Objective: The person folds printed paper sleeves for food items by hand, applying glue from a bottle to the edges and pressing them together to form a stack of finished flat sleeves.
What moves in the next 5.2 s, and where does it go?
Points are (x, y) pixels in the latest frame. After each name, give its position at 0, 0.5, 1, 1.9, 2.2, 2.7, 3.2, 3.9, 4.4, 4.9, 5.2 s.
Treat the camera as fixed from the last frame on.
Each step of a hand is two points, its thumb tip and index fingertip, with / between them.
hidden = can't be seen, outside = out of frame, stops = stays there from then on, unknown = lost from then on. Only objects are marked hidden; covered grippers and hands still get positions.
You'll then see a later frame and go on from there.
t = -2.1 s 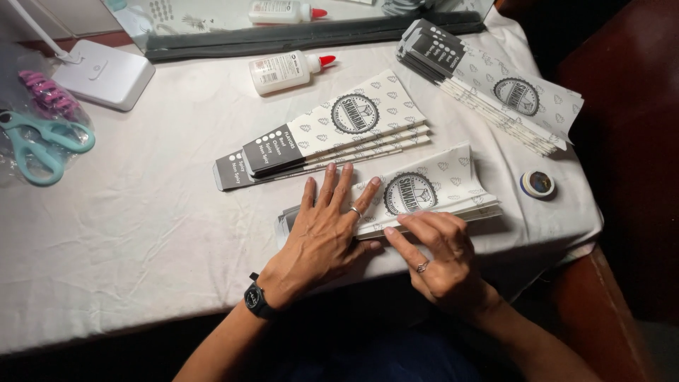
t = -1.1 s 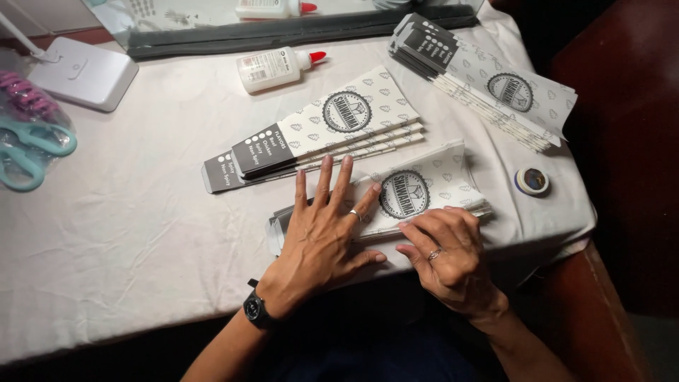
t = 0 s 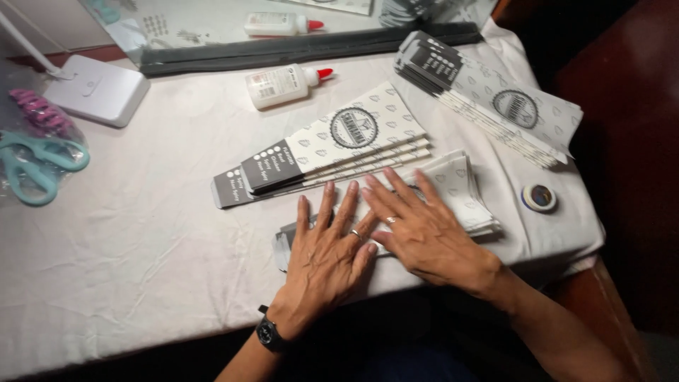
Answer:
stack of printed paper sleeves: (390, 218) (383, 206) (378, 222) (379, 224) (374, 230) stops
bundle of nested printed paper sleeves: (339, 135) (339, 135) (339, 135) (339, 135) (339, 135) (335, 128) (357, 177) (322, 264) (198, 296) (326, 299) (288, 305)
printed paper sleeve: hidden hidden hidden hidden hidden hidden hidden (423, 225) (383, 215) (383, 215) hidden
left hand: (375, 246)/(378, 202) (347, 264)/(319, 202) (341, 278)/(352, 195) (371, 259)/(358, 204) (333, 206)/(327, 155) (317, 164)/(312, 103) (312, 214)/(323, 147) (277, 309)/(280, 241) (167, 369)/(151, 290) (288, 355)/(290, 273) (247, 357)/(247, 284)
right hand: (374, 234)/(363, 188) (411, 251)/(414, 170) (428, 265)/(386, 185) (408, 245)/(415, 175) (424, 247)/(432, 167) (479, 215)/(446, 159) (441, 159)/(455, 123) (458, 200)/(457, 187) (486, 179)/(474, 173) (413, 254)/(409, 230) (447, 223)/(445, 206)

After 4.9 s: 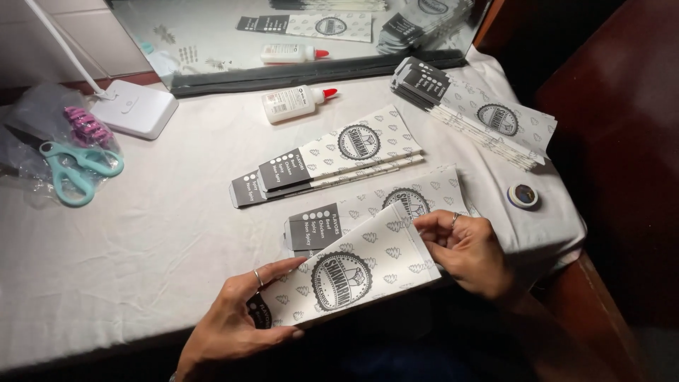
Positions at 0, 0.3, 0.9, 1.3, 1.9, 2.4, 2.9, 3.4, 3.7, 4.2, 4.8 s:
bundle of nested printed paper sleeves: (337, 282) (303, 290) (295, 302) (329, 293) (220, 316) (309, 308) (328, 299) (236, 315) (212, 322) (321, 302) (188, 328)
printed paper sleeve: hidden (398, 248) (383, 213) (383, 213) hidden hidden hidden hidden hidden hidden hidden
printed paper sleeve: hidden hidden hidden hidden (399, 229) (387, 219) (387, 219) hidden hidden hidden hidden
printed paper sleeve: hidden hidden hidden hidden hidden hidden hidden (392, 225) (385, 210) (385, 210) hidden
left hand: (304, 333)/(305, 259) (264, 341)/(265, 273) (260, 357)/(254, 285) (298, 348)/(294, 272) (176, 371)/(177, 315) (270, 363)/(263, 292) (297, 352)/(291, 277) (204, 374)/(191, 308) outside/(160, 324) (293, 354)/(286, 283) outside/(133, 332)
right hand: (414, 247)/(410, 225) (443, 218)/(441, 204) (412, 248)/(411, 228) (412, 250)/(404, 225) (472, 207)/(470, 189) (419, 251)/(416, 233) (420, 253)/(411, 234) (466, 196)/(468, 195) (484, 187)/(475, 178) (410, 258)/(403, 241) (482, 199)/(482, 181)

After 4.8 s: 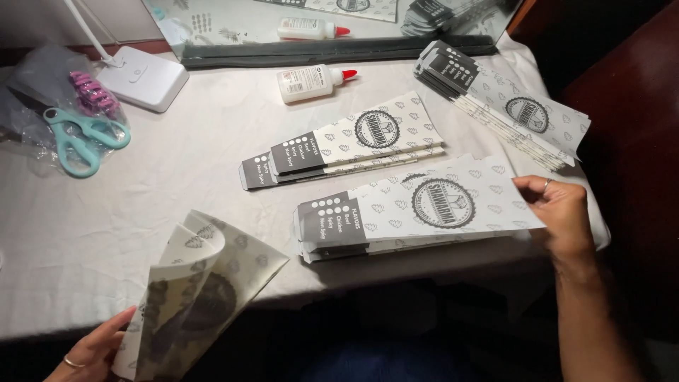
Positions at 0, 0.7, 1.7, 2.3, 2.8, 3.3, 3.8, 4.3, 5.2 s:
bundle of nested printed paper sleeves: (191, 308) (330, 297) (299, 303) (314, 300) (180, 303) (320, 304) (186, 303) (324, 304) (322, 301)
printed paper sleeve: hidden hidden hidden (399, 262) (423, 207) (423, 210) hidden hidden hidden
printed paper sleeve: hidden hidden hidden hidden hidden (404, 264) (436, 211) (421, 215) hidden
left hand: (120, 369)/(136, 307) (299, 350)/(292, 273) (259, 353)/(246, 287) (273, 349)/(267, 283) (115, 363)/(122, 309) (281, 355)/(272, 278) (155, 372)/(139, 293) (290, 356)/(281, 281) (279, 355)/(269, 286)
right hand: (504, 198)/(506, 179) (431, 259)/(427, 236) (459, 236)/(461, 219) (459, 231)/(454, 220) (516, 189)/(518, 189) (422, 263)/(420, 247) (520, 197)/(519, 200) (438, 275)/(439, 247) (464, 247)/(459, 230)

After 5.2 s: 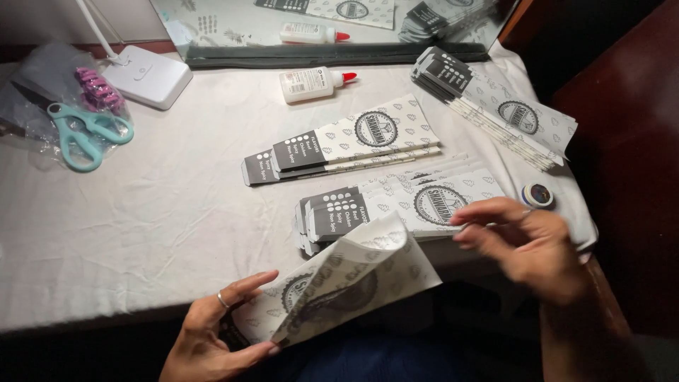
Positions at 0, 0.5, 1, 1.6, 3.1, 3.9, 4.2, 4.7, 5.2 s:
stack of printed paper sleeves: (405, 208) (405, 208) (405, 208) (405, 208) (414, 180) (413, 185) (410, 180) stops
bundle of nested printed paper sleeves: (324, 294) (332, 301) (183, 293) (325, 289) (211, 235) stops
printed paper sleeve: hidden (410, 275) (427, 205) (415, 201) hidden hidden hidden hidden hidden
left hand: (282, 345)/(273, 277) (300, 346)/(290, 275) (147, 376)/(125, 298) (296, 341)/(288, 269) (371, 251)/(377, 143) (363, 251)/(381, 178) (369, 261)/(373, 177) (393, 242)/(380, 174) (388, 240)/(381, 177)
right hand: (463, 238)/(458, 221) (440, 248)/(437, 221) (512, 186)/(511, 179) (429, 253)/(429, 240) (442, 245)/(403, 151) (445, 273)/(408, 187) (454, 211)/(412, 177) (416, 244)/(415, 185) (398, 255)/(397, 225)

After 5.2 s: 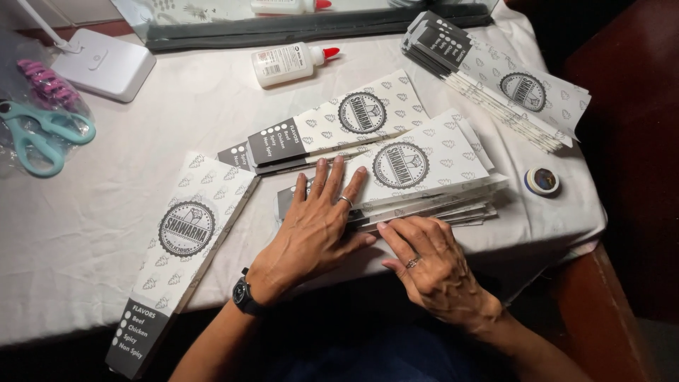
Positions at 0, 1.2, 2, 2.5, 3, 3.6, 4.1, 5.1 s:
left hand: (375, 238)/(365, 170) (357, 214)/(363, 171) (359, 213)/(364, 175) (382, 233)/(365, 161) (385, 253)/(371, 221) (341, 258)/(341, 243) (351, 257)/(342, 147) (363, 225)/(358, 201)
right hand: (383, 257)/(382, 226) (388, 250)/(388, 226) (389, 253)/(385, 229) (390, 255)/(379, 219) (388, 254)/(384, 221) (454, 239)/(464, 207) (493, 182)/(497, 154) (419, 230)/(408, 213)

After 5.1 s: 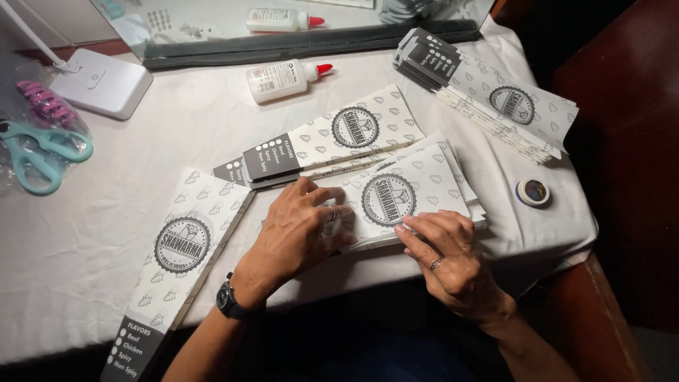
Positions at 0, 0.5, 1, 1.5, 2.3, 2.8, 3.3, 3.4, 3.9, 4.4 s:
left hand: (356, 239)/(351, 215) (354, 227)/(342, 227) (325, 216)/(335, 220) (347, 218)/(345, 216) (351, 239)/(348, 247) (358, 243)/(355, 243) (353, 255)/(343, 190) (351, 254)/(341, 199) (342, 257)/(353, 181) (363, 244)/(356, 194)
right hand: (410, 244)/(399, 228) (396, 258)/(389, 241) (394, 259)/(386, 237) (382, 255)/(379, 227) (396, 245)/(394, 232) (399, 237)/(398, 228) (428, 249)/(376, 167) (424, 250)/(377, 167) (433, 244)/(379, 172) (396, 235)/(371, 199)

